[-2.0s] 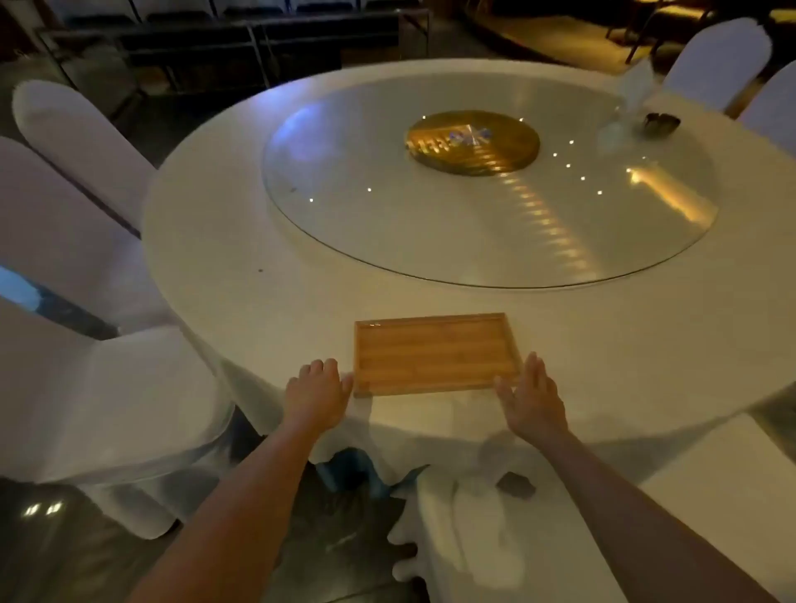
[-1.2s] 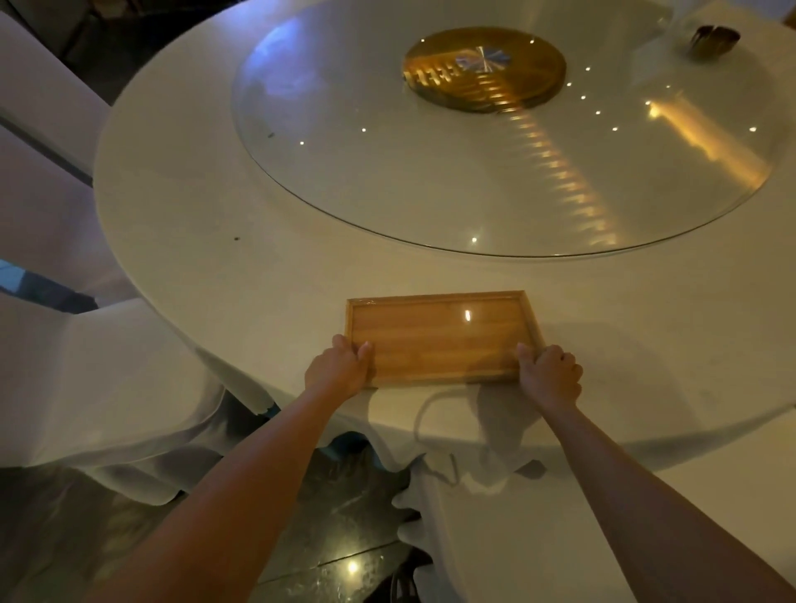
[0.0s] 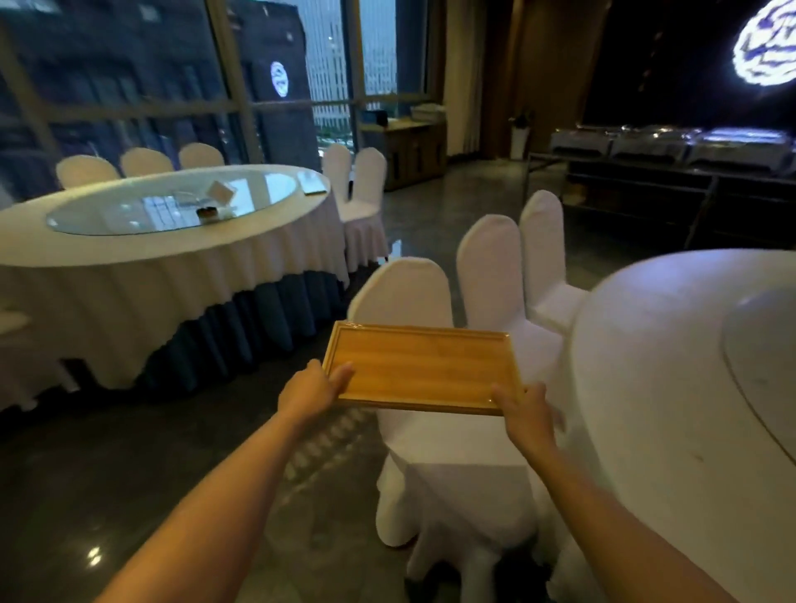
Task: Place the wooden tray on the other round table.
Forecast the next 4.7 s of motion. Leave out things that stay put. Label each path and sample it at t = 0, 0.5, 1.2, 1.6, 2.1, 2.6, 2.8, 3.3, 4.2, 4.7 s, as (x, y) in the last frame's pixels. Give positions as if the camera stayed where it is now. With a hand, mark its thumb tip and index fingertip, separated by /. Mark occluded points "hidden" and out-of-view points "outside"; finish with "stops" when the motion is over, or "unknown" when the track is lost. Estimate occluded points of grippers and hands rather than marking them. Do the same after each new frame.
wooden tray: (423, 368) (270, 276) (275, 212) (295, 202) (316, 181) (336, 168) (335, 170) (326, 170) (317, 174) (317, 175)
left hand: (349, 362)/(325, 376) (217, 282)/(199, 298) (240, 217)/(232, 231) (268, 205)/(261, 215) (293, 186)/(286, 194) (316, 177)/(308, 185) (316, 179)/(309, 187) (312, 183)/(308, 192) (316, 188)/(315, 197) (317, 191)/(319, 199)
right hand: (496, 383)/(518, 384) (323, 282)/(335, 288) (308, 219)/(319, 223) (320, 208)/(330, 211) (336, 186)/(345, 189) (352, 172)/(356, 175) (349, 173)/(352, 178) (337, 175)/(340, 176) (316, 180)/(314, 183) (316, 182)/(314, 185)

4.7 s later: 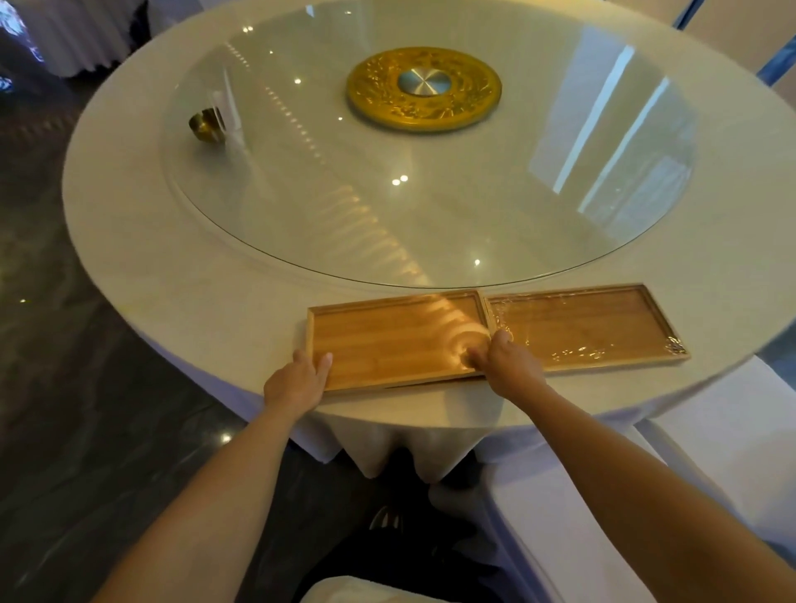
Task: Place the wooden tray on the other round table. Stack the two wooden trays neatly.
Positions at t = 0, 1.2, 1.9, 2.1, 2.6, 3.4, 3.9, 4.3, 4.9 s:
wooden tray: (398, 339) (413, 342) (424, 351) stops
plastic-wrapped wooden tray: (582, 328) (582, 328) (576, 331) (572, 334) (564, 334) (595, 333) (489, 290) (409, 314) (397, 337)
left hand: (327, 352)/(300, 361) (327, 348)/(304, 362) (525, 294)/(514, 285) (514, 289)/(509, 282) (522, 294)/(504, 289) (550, 285)/(531, 289) (434, 244)/(422, 255) (357, 268)/(345, 284) (351, 289)/(342, 303)
right hand: (478, 352)/(485, 345) (497, 342)/(510, 331) (671, 343)/(685, 336) (675, 342)/(691, 344) (667, 339)/(674, 355) (710, 333)/(710, 349) (595, 281)/(598, 296) (503, 317)/(511, 326) (486, 343)/(498, 360)

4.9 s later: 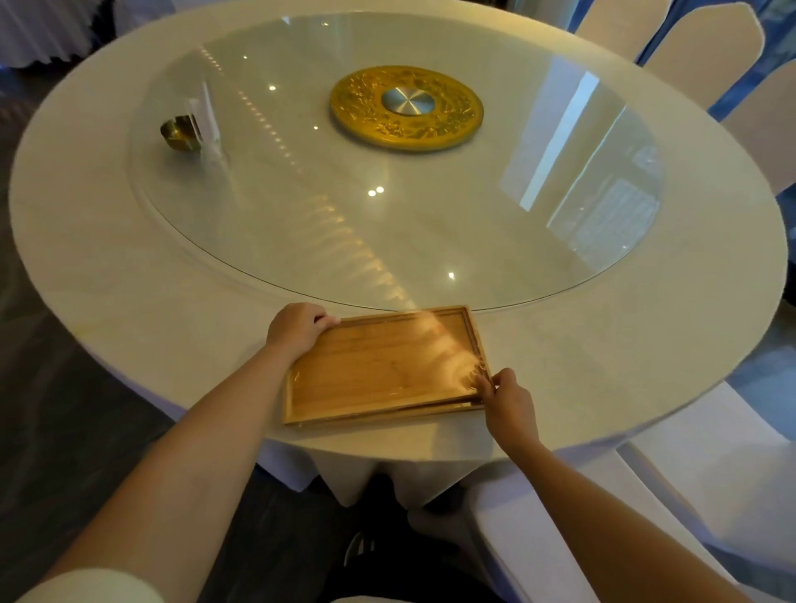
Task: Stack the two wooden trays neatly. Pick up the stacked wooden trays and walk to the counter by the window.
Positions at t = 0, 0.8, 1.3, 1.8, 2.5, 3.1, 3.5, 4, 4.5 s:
wooden tray: (404, 412) hidden hidden (394, 414) (396, 412) (385, 392) (479, 412) outside hidden
plastic-wrapped wooden tray: (386, 364) (392, 367) (392, 367) (390, 365) (391, 362) (390, 342) (499, 360) outside hidden
wooden tray: hidden hidden hidden (394, 417) (393, 416) (382, 397) (468, 413) outside hidden
left hand: (337, 314)/(327, 327) (345, 316)/(332, 330) (345, 314)/(335, 325) (299, 346)/(283, 356) (307, 344)/(290, 361) (310, 305)/(306, 326) (442, 300)/(425, 320) outside/(762, 480) unknown
right hand: (477, 372)/(490, 389) (492, 379)/(494, 398) (496, 380)/(497, 397) (470, 346)/(475, 363) (464, 346)/(470, 359) (465, 341)/(466, 351) (584, 394)/(583, 408) outside unknown

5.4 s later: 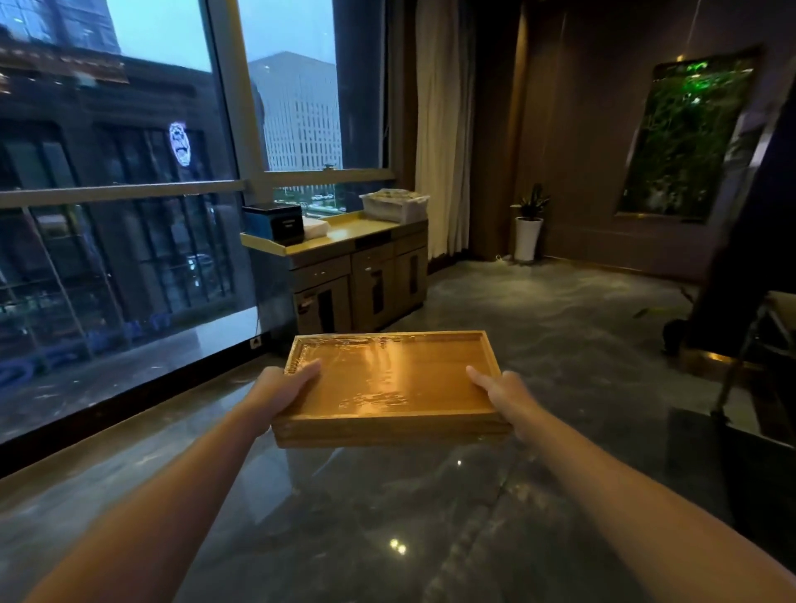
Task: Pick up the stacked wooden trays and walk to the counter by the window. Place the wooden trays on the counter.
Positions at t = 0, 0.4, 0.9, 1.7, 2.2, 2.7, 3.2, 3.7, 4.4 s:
wooden tray: (392, 431) (450, 330) (448, 287) (415, 243) (395, 230) (367, 221) (352, 225) (346, 227) (345, 226)
plastic-wrapped wooden tray: (392, 377) (446, 301) (445, 269) (411, 231) (390, 221) (362, 214) (347, 219) (339, 221) (339, 221)
wooden tray: (392, 441) (451, 335) (449, 290) (416, 245) (396, 232) (368, 222) (353, 225) (346, 227) (345, 226)
left hand: (318, 359)/(306, 388) (404, 295)/(390, 314) (414, 265)/(405, 278) (392, 229)/(387, 238) (375, 219)/(372, 227) (349, 212)/(348, 219) (336, 218)/(333, 226) (329, 219)/(326, 226) (328, 216)/(326, 222)
right hand: (466, 365)/(478, 378) (492, 290)/(497, 303) (473, 259)/(479, 269) (429, 224)/(432, 231) (404, 214)/(407, 220) (373, 206)/(376, 212) (355, 212)/(357, 218) (349, 216)/(350, 221) (348, 216)/(349, 221)

